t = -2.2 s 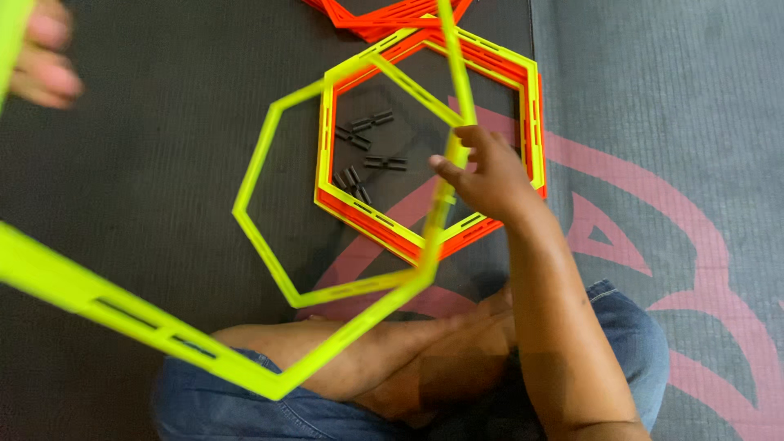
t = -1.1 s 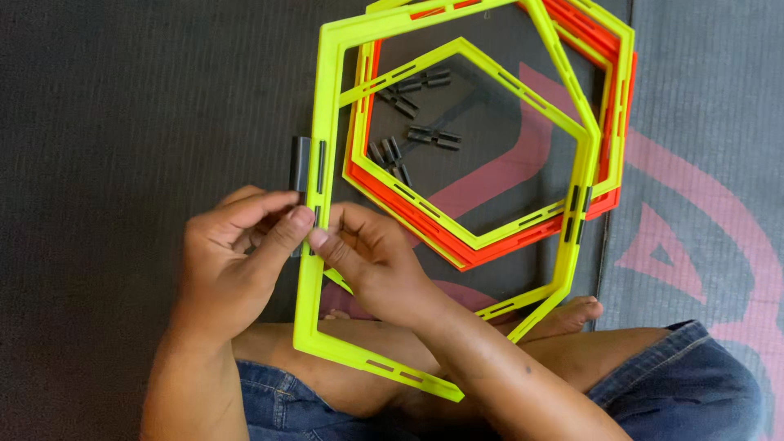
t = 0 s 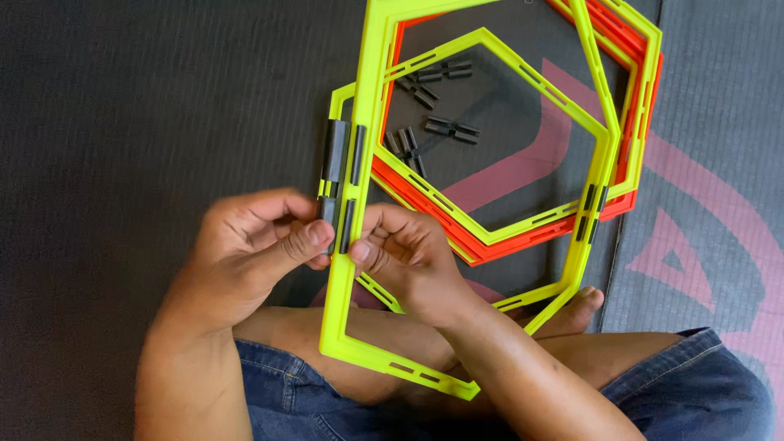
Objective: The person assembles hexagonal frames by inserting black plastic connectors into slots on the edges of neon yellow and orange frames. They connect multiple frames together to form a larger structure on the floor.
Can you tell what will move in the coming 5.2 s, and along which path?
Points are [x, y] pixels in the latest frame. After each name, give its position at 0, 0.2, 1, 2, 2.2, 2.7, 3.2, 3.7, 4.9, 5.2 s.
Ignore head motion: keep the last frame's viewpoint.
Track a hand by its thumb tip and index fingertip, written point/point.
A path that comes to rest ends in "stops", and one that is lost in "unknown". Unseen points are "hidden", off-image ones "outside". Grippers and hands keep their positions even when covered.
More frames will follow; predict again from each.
linked pair of yellow hexagonal frames: [472, 184] [469, 183] [461, 186] [296, 160] [299, 145] [326, 133] [273, 129] [141, 180] [186, 121] [190, 113]
yellow hexagonal frame: [512, 108] [512, 108] [512, 108] [512, 108] [512, 108] [512, 108] [512, 108] [512, 108] [495, 112] [534, 110]
black plastic connector: [338, 187] [338, 187] [332, 186] [123, 167] [142, 176] [172, 157] [67, 151] hidden [356, 188] [394, 173]
left hand: [326, 230]/[331, 231] [323, 220]/[338, 203] [337, 206]/[321, 173] [111, 143]/[145, 147] [171, 159]/[170, 159] [182, 128]/[179, 137] [46, 111]/[75, 104] unknown
right hand: [351, 250]/[340, 240] [348, 251]/[336, 231] [340, 239]/[341, 245] [275, 349]/[287, 308] [287, 326]/[292, 279] [458, 178]/[493, 167] [454, 165]/[451, 175] [361, 214]/[350, 214] [410, 210]/[421, 197] [463, 201]/[465, 197]

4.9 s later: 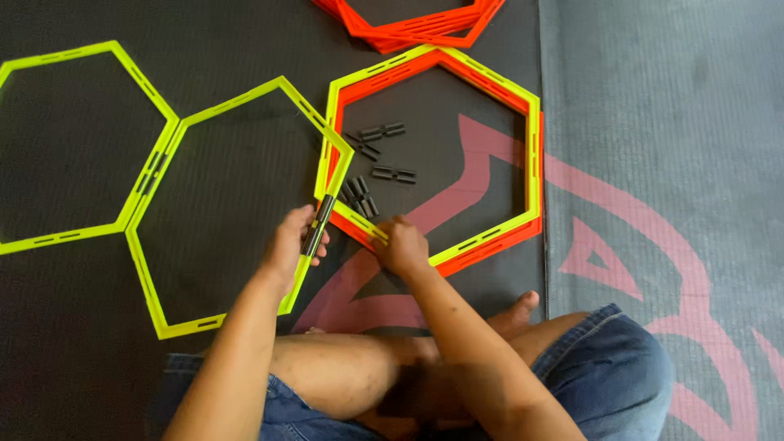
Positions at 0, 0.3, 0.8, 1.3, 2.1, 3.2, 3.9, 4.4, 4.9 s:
linked pair of yellow hexagonal frames: [178, 184] [181, 180] [218, 178] [225, 167] [226, 169] [227, 179] [221, 180] stops
yellow hexagonal frame: [429, 157] [432, 151] [447, 184] [447, 166] [415, 153] [425, 157] [421, 168] [406, 165] [404, 160]
black plastic connector: [317, 225] [350, 211] [380, 213] [363, 186] [358, 175] [360, 162] stops
left hand: [322, 213]/[327, 215] [347, 207]/[352, 209] [385, 192]/[380, 197] [356, 174]/[361, 179] [339, 159]/[352, 170] [360, 165]/[359, 165] [370, 164]/[370, 163] [356, 162]/[361, 158] [371, 168]/[367, 164]
right hand: [370, 243]/[379, 232] [405, 226]/[408, 223] [407, 253]/[415, 256] [394, 234]/[405, 254] [400, 277]/[401, 272] [364, 240]/[360, 259] [370, 155]/[371, 160] [367, 210]/[377, 190] [376, 161]/[378, 165]

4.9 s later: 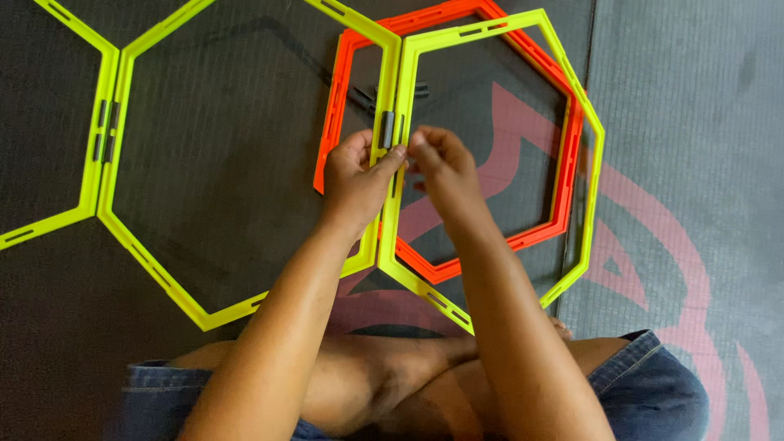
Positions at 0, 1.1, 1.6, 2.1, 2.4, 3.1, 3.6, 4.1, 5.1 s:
linked pair of yellow hexagonal frames: [190, 147] [186, 153] [179, 160] [177, 154] [183, 156] [173, 157] [173, 160] [175, 167] [176, 169]
yellow hexagonal frame: [490, 165] [496, 178] [486, 177] [492, 175] [493, 181] stops
left hand: [402, 147]/[393, 139] [401, 167]/[404, 166] [402, 167]/[404, 166] [409, 188]/[412, 202] [400, 182]/[400, 200] [402, 183]/[397, 199] [404, 180]/[402, 198] [401, 179]/[400, 195] [390, 165]/[383, 197]
right hand: [410, 139]/[407, 141] [401, 131]/[400, 135] [390, 129]/[398, 142] [404, 134]/[406, 141] [448, 110]/[449, 120] [503, 200]/[474, 186] [414, 122]/[408, 129] [396, 132]/[402, 142] [399, 188]/[396, 192]

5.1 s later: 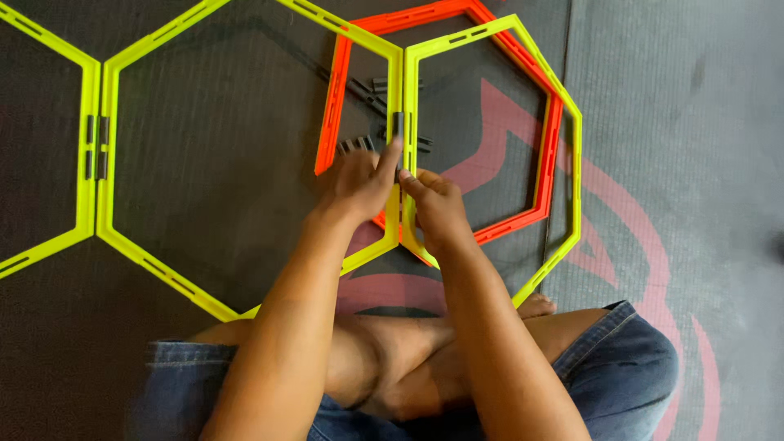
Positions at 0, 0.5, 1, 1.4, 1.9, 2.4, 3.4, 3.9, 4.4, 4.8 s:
linked pair of yellow hexagonal frames: [194, 149] [200, 147] [193, 150] [191, 151] [191, 154] [196, 158] [176, 159] [181, 157] [184, 162] [174, 161]
black plastic connector: [398, 141] [396, 139] [395, 145] [391, 147] [394, 152] [393, 153] [388, 155] [395, 146] [388, 144] [391, 142]
left hand: [400, 149]/[388, 181] [426, 146]/[403, 163] [411, 165]/[401, 162] [409, 167]/[397, 166] [405, 163]/[395, 165] [407, 161]/[397, 160] [400, 167]/[393, 163] [403, 153]/[395, 159] [400, 147]/[392, 156] [399, 136]/[386, 160]
right hand: [402, 174]/[396, 179] [400, 174]/[396, 178] [402, 179]/[393, 183] [399, 186]/[403, 195] [401, 196]/[407, 206] [399, 183]/[399, 187] [413, 172]/[411, 176] [405, 135]/[400, 134] [396, 138]/[388, 133] [398, 137]/[391, 135]

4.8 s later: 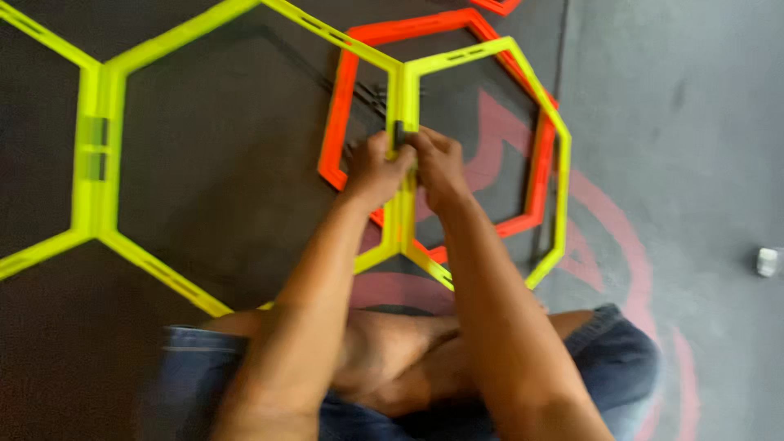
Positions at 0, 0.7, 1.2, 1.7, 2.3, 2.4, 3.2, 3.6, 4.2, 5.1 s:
linked pair of yellow hexagonal frames: [194, 152] [197, 150] [186, 149] [203, 148] [210, 145] [214, 143] [212, 146] [193, 134] [180, 145] [202, 143]
yellow hexagonal frame: [485, 169] [486, 160] [484, 171] [486, 171] [490, 175] [492, 164] [496, 170] [480, 151] [607, 135] [527, 153]
black plastic connector: [399, 145] [400, 141] [397, 141] [398, 148] [406, 137] [408, 133] [401, 154] [376, 137] [377, 145] [386, 117]
left hand: [410, 139]/[395, 162] [419, 158]/[400, 156] [411, 164]/[402, 157] [417, 188]/[386, 198] [417, 161]/[400, 180] [411, 147]/[400, 171] [410, 150]/[404, 155] [383, 145]/[372, 144] [382, 149]/[376, 172] [400, 142]/[398, 140]
right hand: [406, 140]/[399, 138] [409, 132]/[403, 128] [405, 135]/[399, 131] [401, 171]/[395, 166] [412, 174]/[404, 173] [409, 189]/[402, 190] [450, 195]/[457, 197] [533, 231]/[568, 226] [708, 241]/[730, 222] [641, 201]/[667, 213]

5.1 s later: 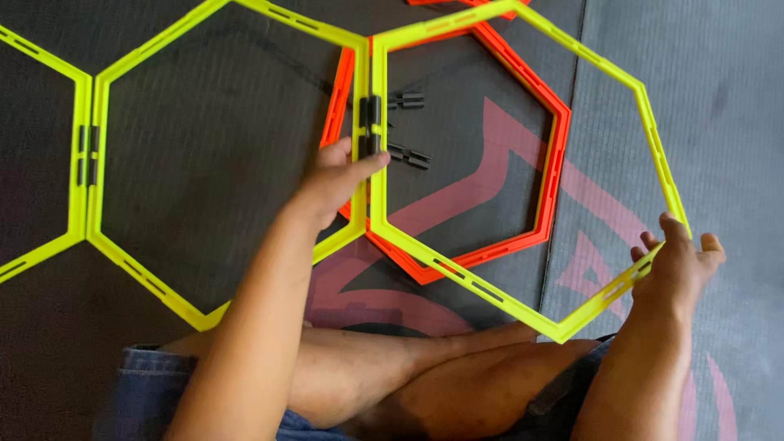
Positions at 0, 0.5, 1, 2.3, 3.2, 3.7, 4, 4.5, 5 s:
linked pair of yellow hexagonal frames: [178, 159] [174, 173] [125, 160] [208, 159] [88, 141] [111, 150] [153, 184] [164, 180] [174, 174]
yellow hexagonal frame: [527, 165] [514, 179] [411, 175] hidden [200, 131] [96, 132] [143, 189] [161, 180] [173, 174]
black plastic connector: [370, 129] [350, 162] [264, 153] hidden hidden hidden outside [11, 174] [11, 174]
left hand: [384, 155]/[385, 152] [357, 164]/[352, 180] [288, 157]/[255, 173] [449, 288]/[430, 253] outside outside [8, 265]/[47, 256] [214, 200]/[201, 186] [320, 191]/[305, 189]
right hand: [663, 219]/[696, 233] [681, 212]/[677, 209] [545, 219]/[545, 216] unknown

